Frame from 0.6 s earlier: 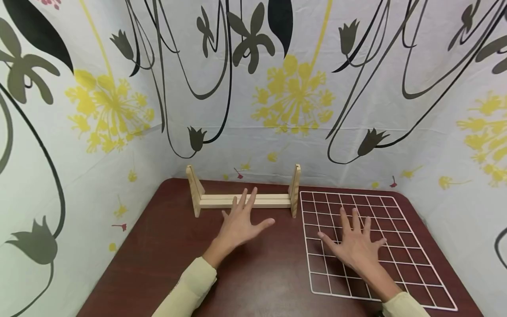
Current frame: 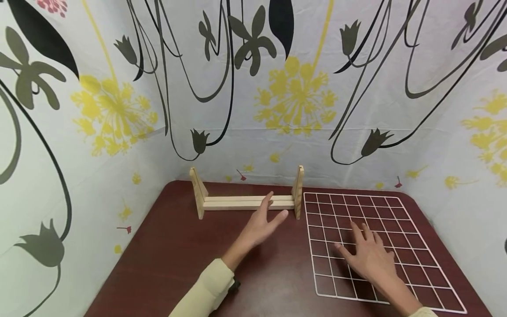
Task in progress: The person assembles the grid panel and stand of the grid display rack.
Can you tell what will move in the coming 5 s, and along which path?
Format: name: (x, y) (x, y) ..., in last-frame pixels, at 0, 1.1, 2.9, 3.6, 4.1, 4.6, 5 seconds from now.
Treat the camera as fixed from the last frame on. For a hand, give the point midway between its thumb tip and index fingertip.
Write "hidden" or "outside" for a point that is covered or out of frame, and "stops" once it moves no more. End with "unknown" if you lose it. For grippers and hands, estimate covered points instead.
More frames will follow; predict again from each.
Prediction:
left hand: (284, 200) (312, 215) (314, 236) (312, 235) (314, 235) (314, 235) (316, 222)
right hand: (349, 232) (409, 236) unknown

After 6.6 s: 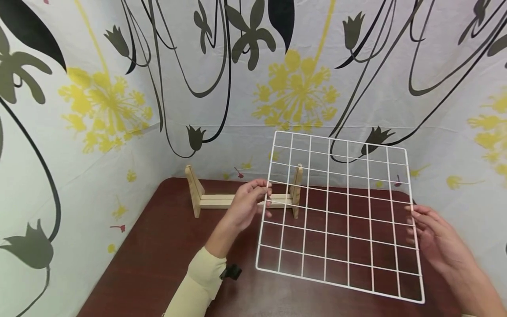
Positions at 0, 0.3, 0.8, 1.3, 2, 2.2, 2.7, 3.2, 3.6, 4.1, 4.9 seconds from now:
white wire grid panel: (339, 203) (322, 204) (298, 208) (286, 202) (282, 198) (283, 196) (287, 194) (290, 194) (293, 193) (296, 194) (296, 195)
left hand: (274, 189) (260, 191) (243, 195) (232, 189) (227, 184) (226, 183) (227, 184) (227, 184) (229, 184) stops
right hand: (417, 212) (401, 211) (371, 210) (355, 205) (352, 202) (353, 200) (358, 200) (363, 201) (366, 198) (310, 191) (287, 169)

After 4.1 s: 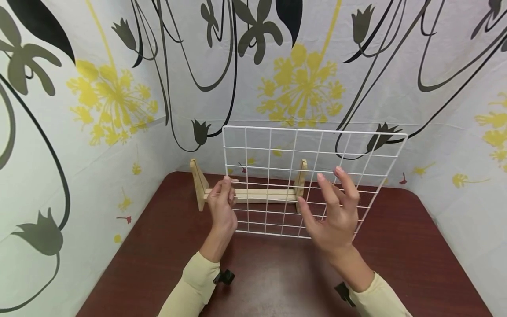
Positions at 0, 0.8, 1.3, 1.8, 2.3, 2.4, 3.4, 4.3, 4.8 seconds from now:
white wire grid panel: (300, 189) (301, 191) (302, 191) (302, 192) (303, 192) (304, 192) (307, 193) (309, 194) (312, 194)
wooden rack stand: (250, 195) (250, 195) (250, 195) (250, 195) (250, 195) (250, 195) (252, 195) (269, 196) (288, 196)
left hand: (236, 179) (237, 180) (238, 183) (238, 184) (223, 176) (211, 170) (200, 162) (220, 162) (241, 164)
right hand: (316, 187) (292, 165) (296, 161) (296, 163) (298, 163) (299, 164) (303, 165) (304, 166) (307, 166)

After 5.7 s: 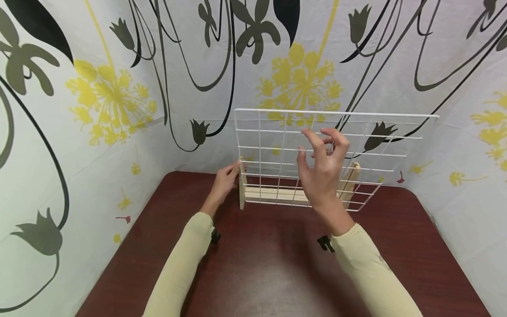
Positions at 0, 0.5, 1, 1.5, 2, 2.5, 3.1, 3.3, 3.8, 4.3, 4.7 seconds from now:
white wire grid panel: (316, 168) (317, 138) (315, 120) (314, 118) (317, 116) (316, 113) (313, 111) (313, 112) (312, 118) stops
left hand: (247, 164) (246, 163) (247, 165) (247, 165) (248, 164) (247, 164) (247, 164) (247, 164) (246, 162) (242, 134) (250, 111)
right hand: (309, 138) (310, 104) (305, 83) (304, 82) (308, 80) (306, 76) (302, 74) (302, 76) (298, 84) stops

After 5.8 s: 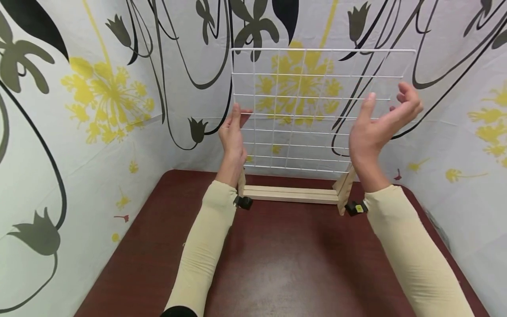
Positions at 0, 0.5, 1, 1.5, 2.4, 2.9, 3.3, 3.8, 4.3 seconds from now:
white wire grid panel: (311, 116) (308, 116) (311, 120) (308, 123) (304, 137) (302, 143) (301, 149) stops
left hand: (247, 108) (247, 108) (252, 110) (252, 112) (252, 126) (252, 133) (252, 140) stops
right hand: (388, 87) (381, 101) (378, 114) (374, 115) (368, 130) (365, 138) (362, 143) (358, 148) (357, 148)

